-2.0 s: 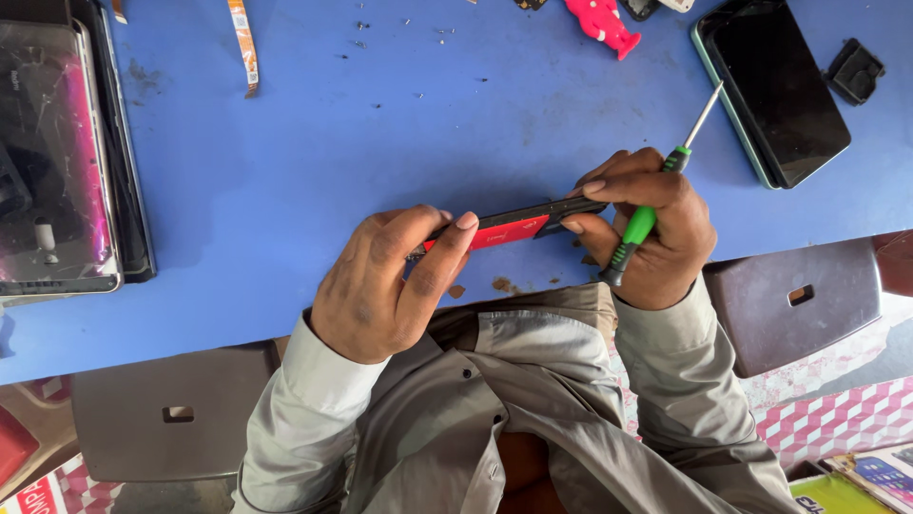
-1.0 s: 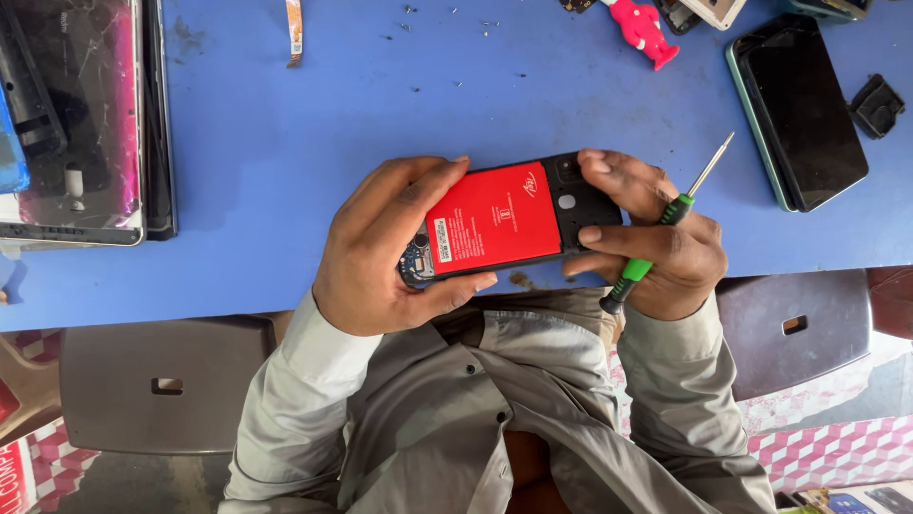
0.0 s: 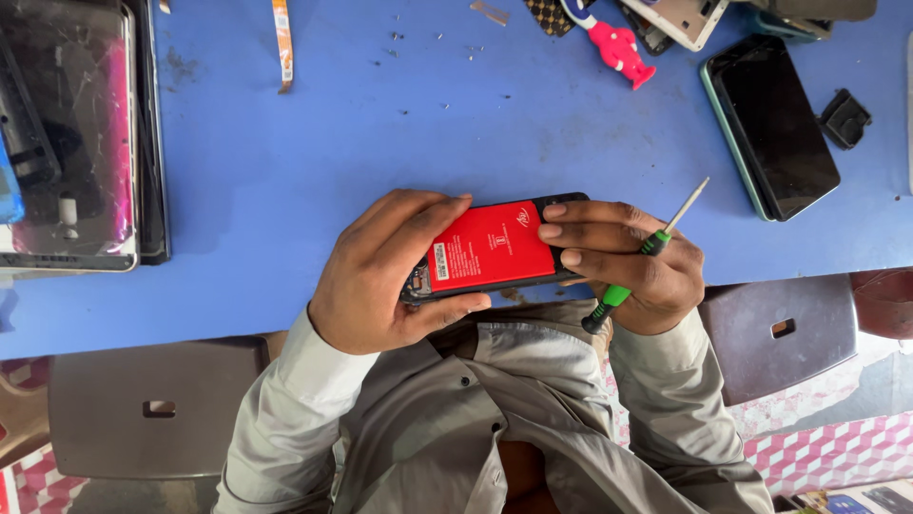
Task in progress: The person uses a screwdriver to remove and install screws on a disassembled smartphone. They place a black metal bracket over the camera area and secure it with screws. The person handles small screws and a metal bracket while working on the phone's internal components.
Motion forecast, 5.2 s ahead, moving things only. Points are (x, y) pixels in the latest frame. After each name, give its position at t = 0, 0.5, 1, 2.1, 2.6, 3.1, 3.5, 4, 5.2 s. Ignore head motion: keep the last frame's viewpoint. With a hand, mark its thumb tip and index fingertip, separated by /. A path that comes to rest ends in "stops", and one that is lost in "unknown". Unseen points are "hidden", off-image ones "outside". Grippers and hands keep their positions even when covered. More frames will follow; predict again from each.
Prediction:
opened smartphone with red battery: (496, 246) (492, 240) (499, 234) (510, 217) (504, 218) (503, 218) (499, 209) (499, 193) (500, 173)
green and black screwdriver: (645, 257) (662, 218) (665, 218) (645, 204) (640, 205) (638, 202) (654, 192) (714, 207) outside
left hand: (492, 303)/(460, 198) (493, 296)/(467, 187) (483, 272)/(483, 201) (477, 273)/(461, 178) (475, 276)/(459, 181) (483, 273)/(451, 171) (478, 270)/(454, 174) (457, 269)/(427, 176) (448, 69)/(422, 4)
right hand: (558, 273)/(576, 248) (615, 239)/(616, 171) (588, 233)/(617, 180) (576, 227)/(604, 168) (570, 227)/(596, 167) (565, 230)/(591, 156) (591, 191)/(614, 150) (747, 240)/(710, 151) outside

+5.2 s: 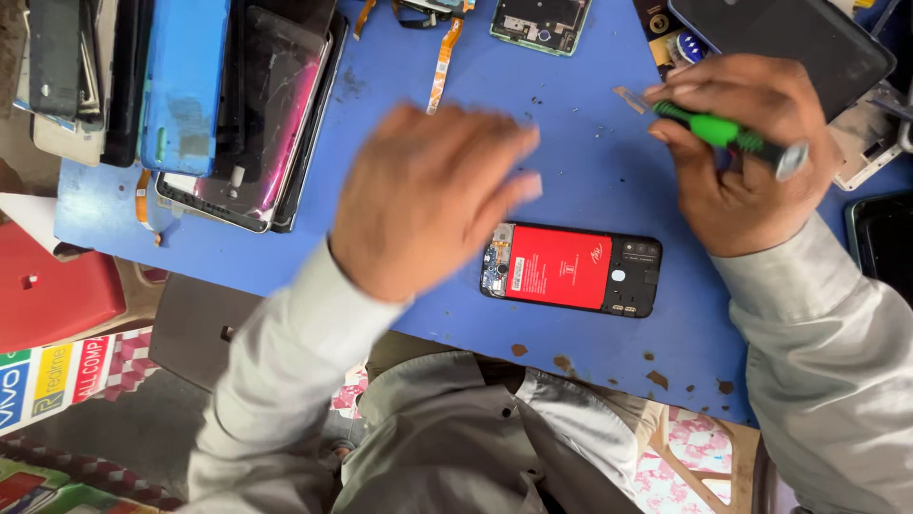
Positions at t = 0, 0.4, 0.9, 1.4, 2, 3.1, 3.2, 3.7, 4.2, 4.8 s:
green and black screwdriver: (713, 130) (700, 80) (601, 59) (592, 69) (592, 63) (596, 65) (592, 66) (592, 66) (583, 55) (587, 50)
left hand: (525, 198)/(516, 143) (523, 64)/(516, 58) (495, 51)/(487, 53) (482, 32)/(481, 27) (487, 44)/(485, 43) (494, 60)/(491, 56) (491, 59)/(491, 56) (490, 54)/(492, 49) (494, 56)/(499, 50) (492, 62)/(495, 57)
right hand: (650, 119)/(699, 82) (670, 95)/(790, 26) (619, 70)/(659, 39) (610, 81)/(640, 48) (608, 79)/(638, 30) (610, 81)/(644, 33) (607, 83)/(643, 43) (606, 83)/(641, 42) (598, 67)/(634, 29) (601, 64)/(631, 26)

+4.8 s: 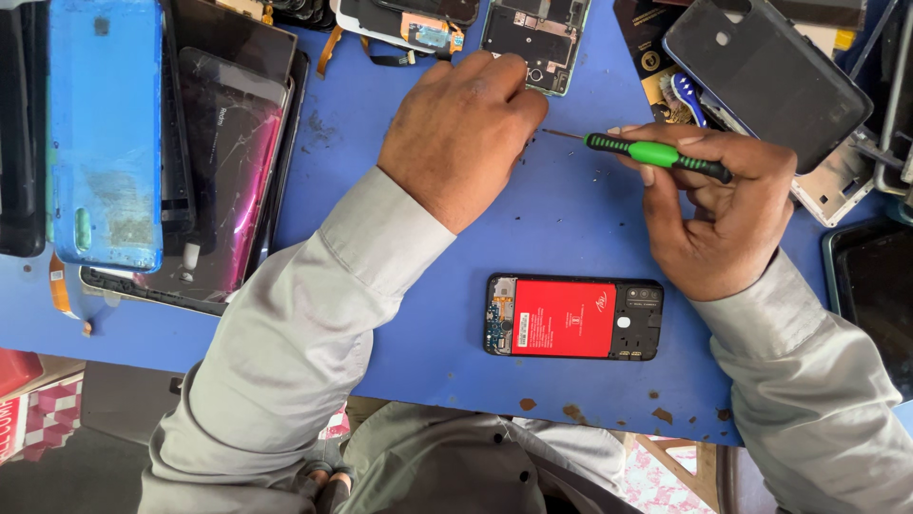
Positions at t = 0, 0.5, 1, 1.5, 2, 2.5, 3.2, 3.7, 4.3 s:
green and black screwdriver: (641, 150) (637, 153) (635, 153) (647, 154) (657, 150) (682, 151) (701, 159) (757, 181) (820, 202)
left hand: (511, 135)/(515, 131) (517, 134)/(521, 130) (516, 135)/(520, 131) (516, 133)/(517, 132) (533, 131)/(527, 133) (530, 139)/(528, 135) (543, 145)/(533, 153) (571, 153)/(578, 155) (610, 193)/(596, 168)
right hand: (651, 160)/(703, 140) (649, 163)/(699, 143) (645, 163)/(696, 143) (656, 164)/(709, 144) (664, 162)/(723, 137) (686, 164)/(750, 149) (701, 170)/(774, 151) (748, 186)/(861, 145) (799, 214)/outside

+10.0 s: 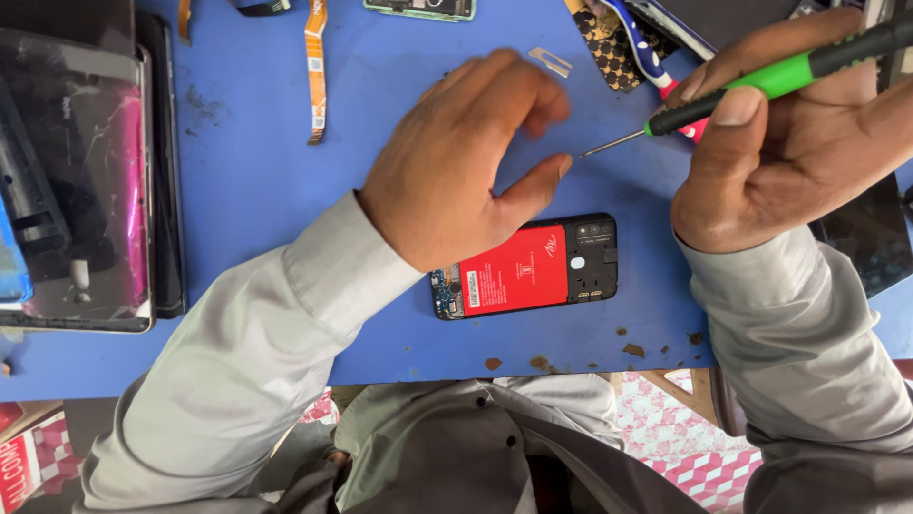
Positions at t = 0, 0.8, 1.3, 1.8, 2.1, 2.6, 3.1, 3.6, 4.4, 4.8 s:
opened smartphone with red battery: (524, 267) (523, 241) (506, 226) stops
green and black screwdriver: (749, 89) (730, 83) (710, 81) (650, 118) (636, 128) (617, 135) (611, 136) (562, 141) (571, 144) (565, 148)
tiny screw: (579, 156) (592, 144) (577, 126) (544, 156) (535, 168) (525, 167) (521, 164) hidden hidden hidden
left hand: (559, 182)/(545, 130) (540, 288)/(545, 191) (536, 189)/(474, 105) (435, 7)/(398, 55) (442, 4)/(401, 45) (442, 7)/(400, 44) (445, 5)/(398, 47) (445, 10)/(398, 47) (451, 34)/(408, 62) (456, 38)/(411, 56)
right hand: (722, 108)/(813, 17) (713, 88)/outside (685, 94)/outside (638, 124)/(750, 29) (628, 129)/(732, 40) (613, 143)/(690, 44) (601, 141)/(674, 53) (555, 155)/(565, 86) (545, 202)/(583, 106) (557, 198)/(576, 114)

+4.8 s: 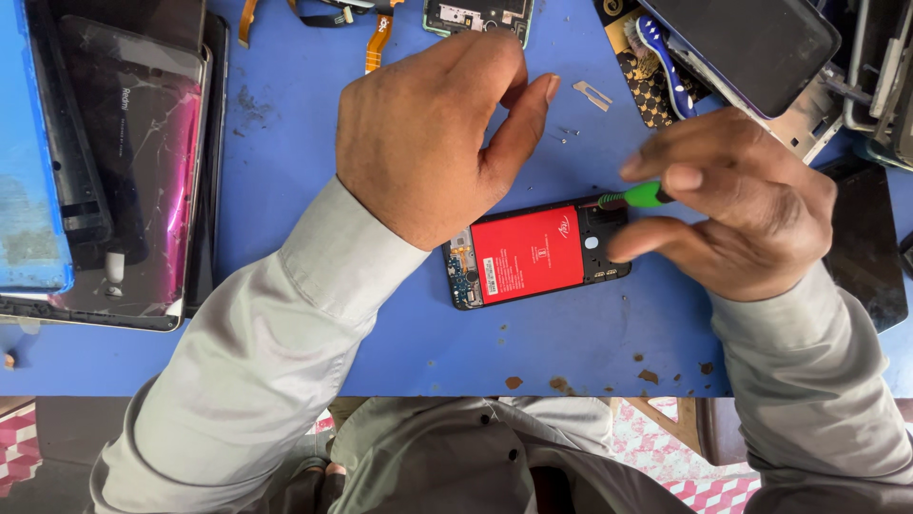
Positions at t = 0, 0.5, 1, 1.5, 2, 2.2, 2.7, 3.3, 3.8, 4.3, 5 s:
green and black screwdriver: (642, 196) (631, 206) (630, 222) (640, 193) (656, 195) (791, 105) (742, 113) (722, 126) (712, 135) (727, 144) (798, 182)
tiny screw: hidden hidden hidden hidden hidden hidden hidden hidden hidden (587, 174) (615, 182)
left hand: (545, 83)/(500, 96) (529, 125)/(510, 114) (522, 134)/(508, 126) (519, 171)/(501, 155) (534, 182)/(524, 173) (537, 183)/(525, 181) (527, 189)/(513, 187) (530, 169)/(517, 168) (528, 184)/(520, 187) (567, 173)/(559, 165) (597, 171)/(559, 128)
right hand: (622, 239)/(667, 168) (642, 208)/(653, 195) (624, 240)/(643, 227) (632, 200)/(658, 166) (670, 193)/(699, 169) (744, 128)/(848, 75) (719, 129)/(889, 59) (704, 141)/(857, 67) (699, 150)/(849, 81) (710, 161)/(885, 92) (793, 184)/(882, 145)

